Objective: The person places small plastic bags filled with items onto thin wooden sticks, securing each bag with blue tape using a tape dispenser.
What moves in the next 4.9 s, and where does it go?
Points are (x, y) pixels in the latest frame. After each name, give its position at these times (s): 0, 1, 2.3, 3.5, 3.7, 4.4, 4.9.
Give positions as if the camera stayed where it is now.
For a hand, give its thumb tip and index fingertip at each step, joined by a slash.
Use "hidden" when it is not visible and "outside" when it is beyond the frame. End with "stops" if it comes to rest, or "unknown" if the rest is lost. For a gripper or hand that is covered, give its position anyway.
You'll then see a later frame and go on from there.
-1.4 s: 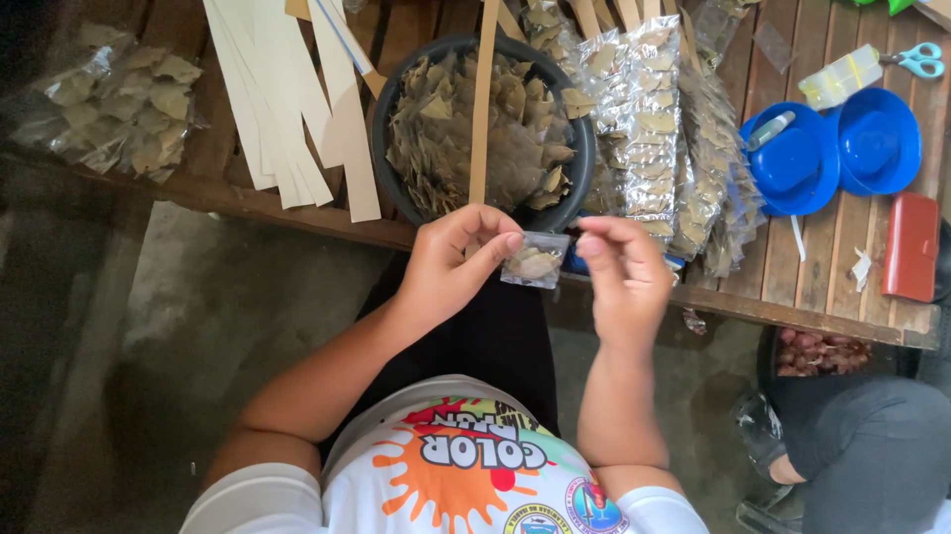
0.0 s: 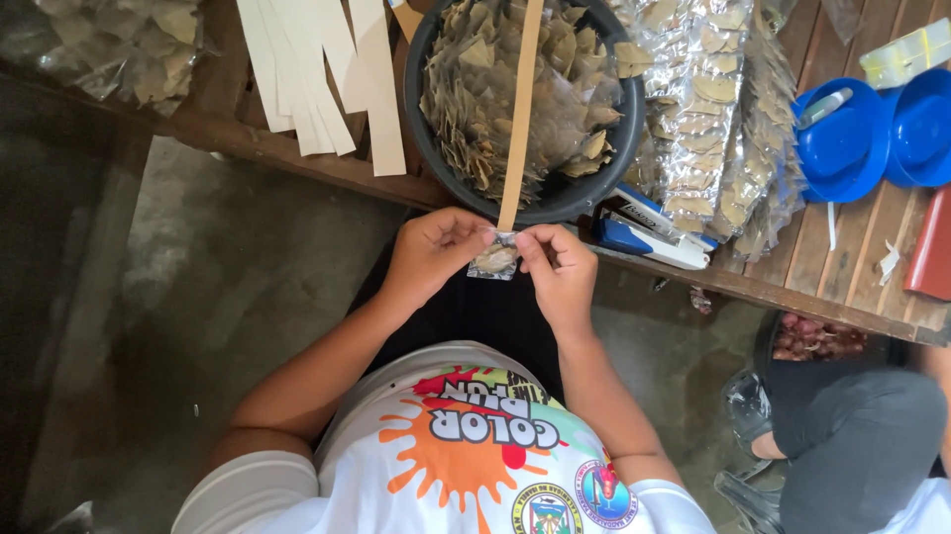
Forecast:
long tan cardboard strip: (522, 104) (519, 105) (529, 130) (602, 129) (598, 123) (584, 129) (614, 129)
blue and white stapler: (651, 234) (651, 234) (651, 234) (606, 261) (599, 255) (565, 255) (573, 251)
small plastic bag of bay leaves: (495, 257) (499, 256) (509, 282) (562, 280) (559, 261) (565, 248) (536, 262)
left hand: (490, 236)/(492, 225) (498, 231)/(495, 224) (506, 258)/(506, 253) (562, 250)/(562, 253) (555, 241)/(554, 244) (556, 249)/(555, 248) (560, 260)/(562, 227)
right hand: (522, 231)/(518, 240) (522, 231)/(521, 237) (523, 247)/(521, 250) (644, 240)/(612, 230) (645, 241)/(610, 223) (620, 240)/(599, 238) (635, 229)/(603, 234)

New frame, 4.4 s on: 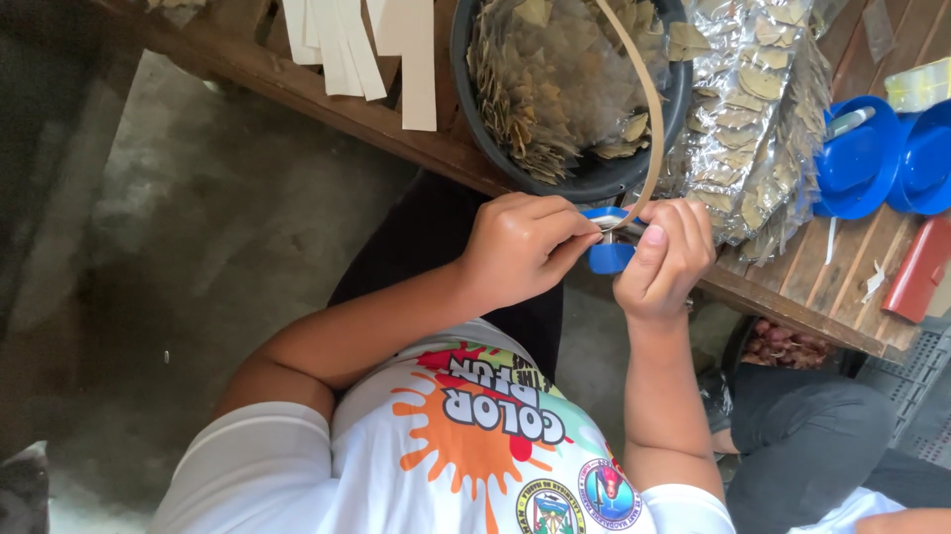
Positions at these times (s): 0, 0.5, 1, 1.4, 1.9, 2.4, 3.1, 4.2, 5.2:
long tan cardboard strip: (655, 107) (683, 111) (675, 108) (667, 106) (657, 102) (675, 79) (665, 77) (663, 74) (650, 73)
blue and white stapler: (617, 237) (621, 235) (617, 242) (611, 243) (597, 237) (643, 218) (637, 227) (721, 257) (721, 257)
small plastic bag of bay leaves: (602, 231) (571, 241) (566, 241) (563, 237) (564, 243) (610, 236) (557, 227) (532, 226) (509, 229)
left hand: (591, 231)/(592, 230) (595, 242)/(605, 209) (599, 236)/(597, 221) (591, 229)/(589, 227) (600, 265)/(596, 208) (562, 227)/(566, 165) (543, 244)/(538, 190) (512, 239)/(518, 186) (484, 240)/(458, 160)
right hand: (662, 230)/(633, 225) (677, 220)/(636, 222) (674, 222)/(626, 229) (667, 225)/(617, 226) (649, 215)/(605, 222) (690, 203)/(657, 198) (660, 219)/(635, 205) (577, 153)/(578, 165) (603, 175)/(607, 178)

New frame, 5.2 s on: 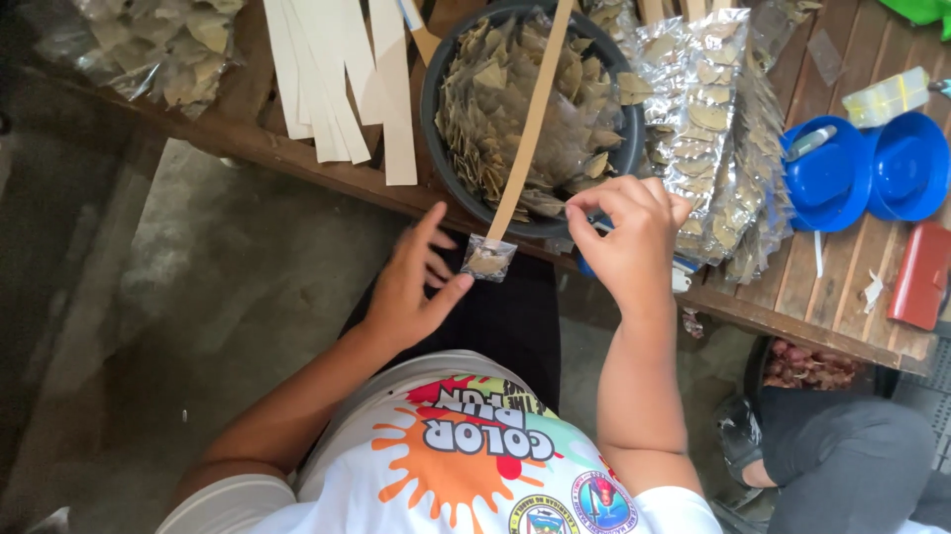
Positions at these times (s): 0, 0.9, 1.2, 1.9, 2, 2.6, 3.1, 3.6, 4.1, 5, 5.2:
small plastic bag of bay leaves: hidden (587, 210) (577, 215) (574, 234) (572, 235) (561, 240) (558, 257) (550, 265) (550, 258) (557, 257) (544, 267)
left hand: (467, 277)/(437, 207) (583, 205)/(588, 175) (593, 210)/(601, 184) (558, 212)/(570, 217) (559, 214)/(570, 213) (561, 231)/(567, 177) (556, 242)/(569, 232) (544, 239)/(549, 239) (539, 229)/(539, 229) (547, 235)/(546, 242) (529, 219)/(536, 229)
right hand: (570, 209)/(573, 212) (614, 205)/(616, 208) (610, 216)/(615, 215) (585, 228)/(619, 218) (586, 229)/(618, 217) (586, 235)/(583, 225) (582, 241)/(580, 239) (586, 235)/(577, 243) (587, 228)/(575, 245) (588, 231)/(590, 239) (583, 238)/(584, 244)

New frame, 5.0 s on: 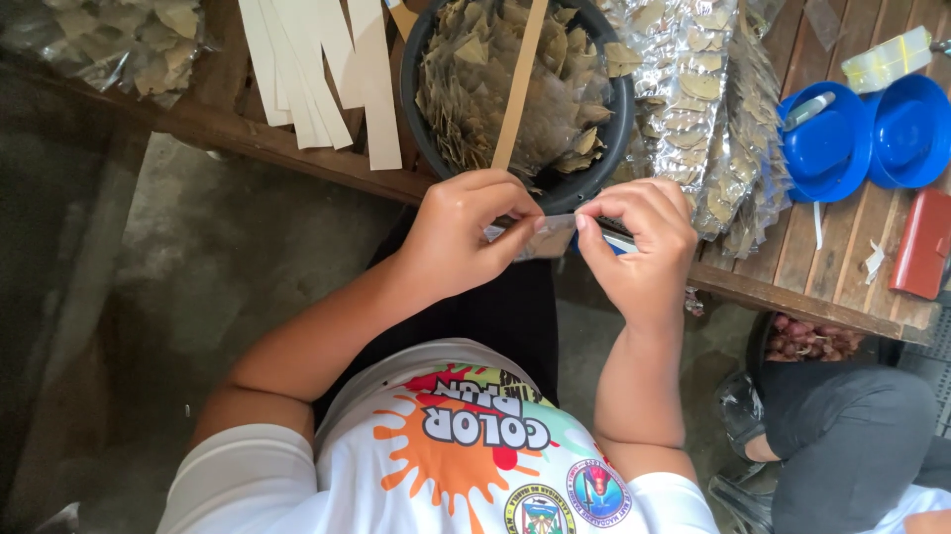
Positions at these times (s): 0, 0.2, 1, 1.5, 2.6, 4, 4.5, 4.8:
long tan cardboard strip: (516, 107) (516, 107) (520, 98) (523, 99) (568, 136) (572, 133) (563, 125) (556, 126)
blue and white stapler: (621, 242) (621, 242) (621, 242) (621, 242) (597, 258) (542, 251) (624, 219) (616, 218)
small plastic bag of bay leaves: hidden hidden (479, 258) (481, 264) hidden hidden (519, 287) (518, 290)
small plastic bag of bay leaves: (548, 237) (536, 249) (482, 231) (479, 239) (528, 276) (503, 261) (519, 249) (519, 254)
left hand: (537, 215)/(537, 222) (516, 199)/(525, 210) (490, 231)/(481, 224) (492, 235)/(481, 238) (525, 276)/(510, 277) (551, 281)/(533, 230) (537, 266)/(525, 200) (515, 277)/(504, 197)
right hand: (580, 209)/(582, 218) (576, 217)/(576, 224) (514, 208)/(518, 216) (513, 217)/(522, 226) (655, 241)/(590, 236) (588, 213)/(567, 238) (673, 197)/(640, 206) (632, 199)/(641, 202)

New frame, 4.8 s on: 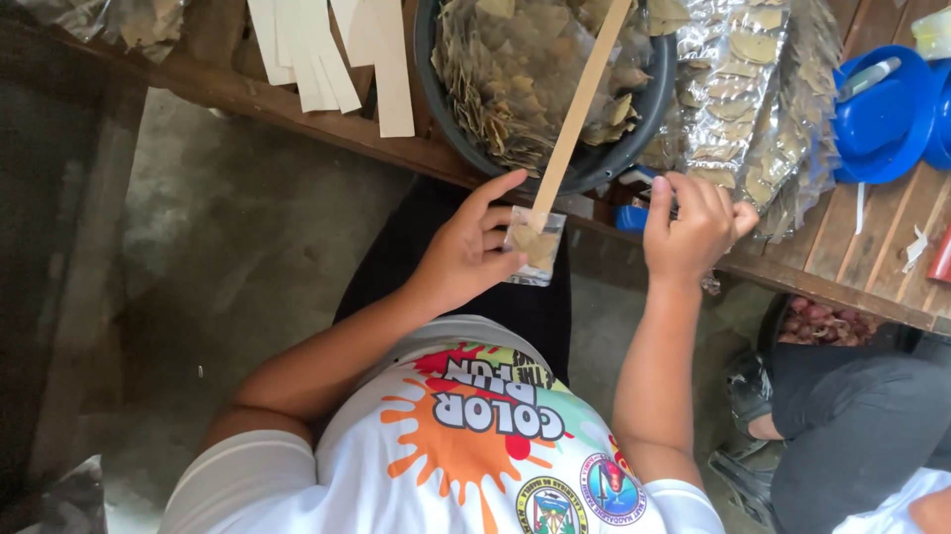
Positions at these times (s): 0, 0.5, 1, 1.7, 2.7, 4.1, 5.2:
long tan cardboard strip: (582, 98) (571, 78) (591, 78) (591, 78) hidden outside outside
blue and white stapler: (639, 200) (681, 224) stops
small plastic bag of bay leaves: (530, 276) (509, 253) (514, 252) (514, 252) hidden hidden hidden
small plastic bag of bay leaves: (535, 242) (515, 219) (520, 234) (520, 234) hidden (573, 119) (573, 119)
small plastic bag of bay leaves: hidden hidden hidden (581, 199) (500, 189) (549, 216) (529, 223)
left hand: (527, 260)/(519, 173) (499, 232)/(478, 168) (498, 238)/(463, 169) (567, 194)/(572, 184) (468, 183)/(475, 182) (534, 219)/(545, 202) (521, 215)/(525, 192)
right hand: (658, 179)/(667, 181) (577, 177)/(587, 171) (591, 164)/(594, 167) (615, 188)/(614, 200) unknown

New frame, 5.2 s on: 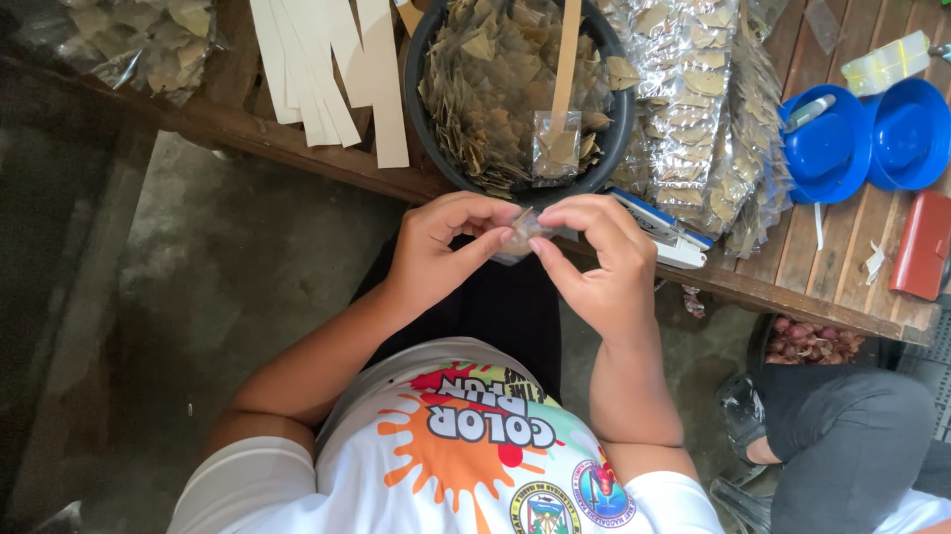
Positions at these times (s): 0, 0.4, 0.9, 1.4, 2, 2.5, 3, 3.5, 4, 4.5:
left hand: (512, 228)/(515, 207) (509, 230)/(513, 211) (511, 232)/(514, 210) (510, 225)/(512, 211) (511, 226)/(518, 198) (513, 228)/(515, 196) (520, 239)/(519, 201) (513, 225)/(514, 199) (512, 222)/(506, 179) (516, 223)/(519, 191)
right hand: (533, 231)/(544, 218) (530, 238)/(549, 232) (520, 236)/(527, 221) (513, 244)/(515, 234) (508, 247)/(510, 239) (522, 234)/(522, 220) (525, 236)/(529, 225) (522, 242)/(534, 219) (529, 226)/(538, 214) (545, 230)/(553, 225)

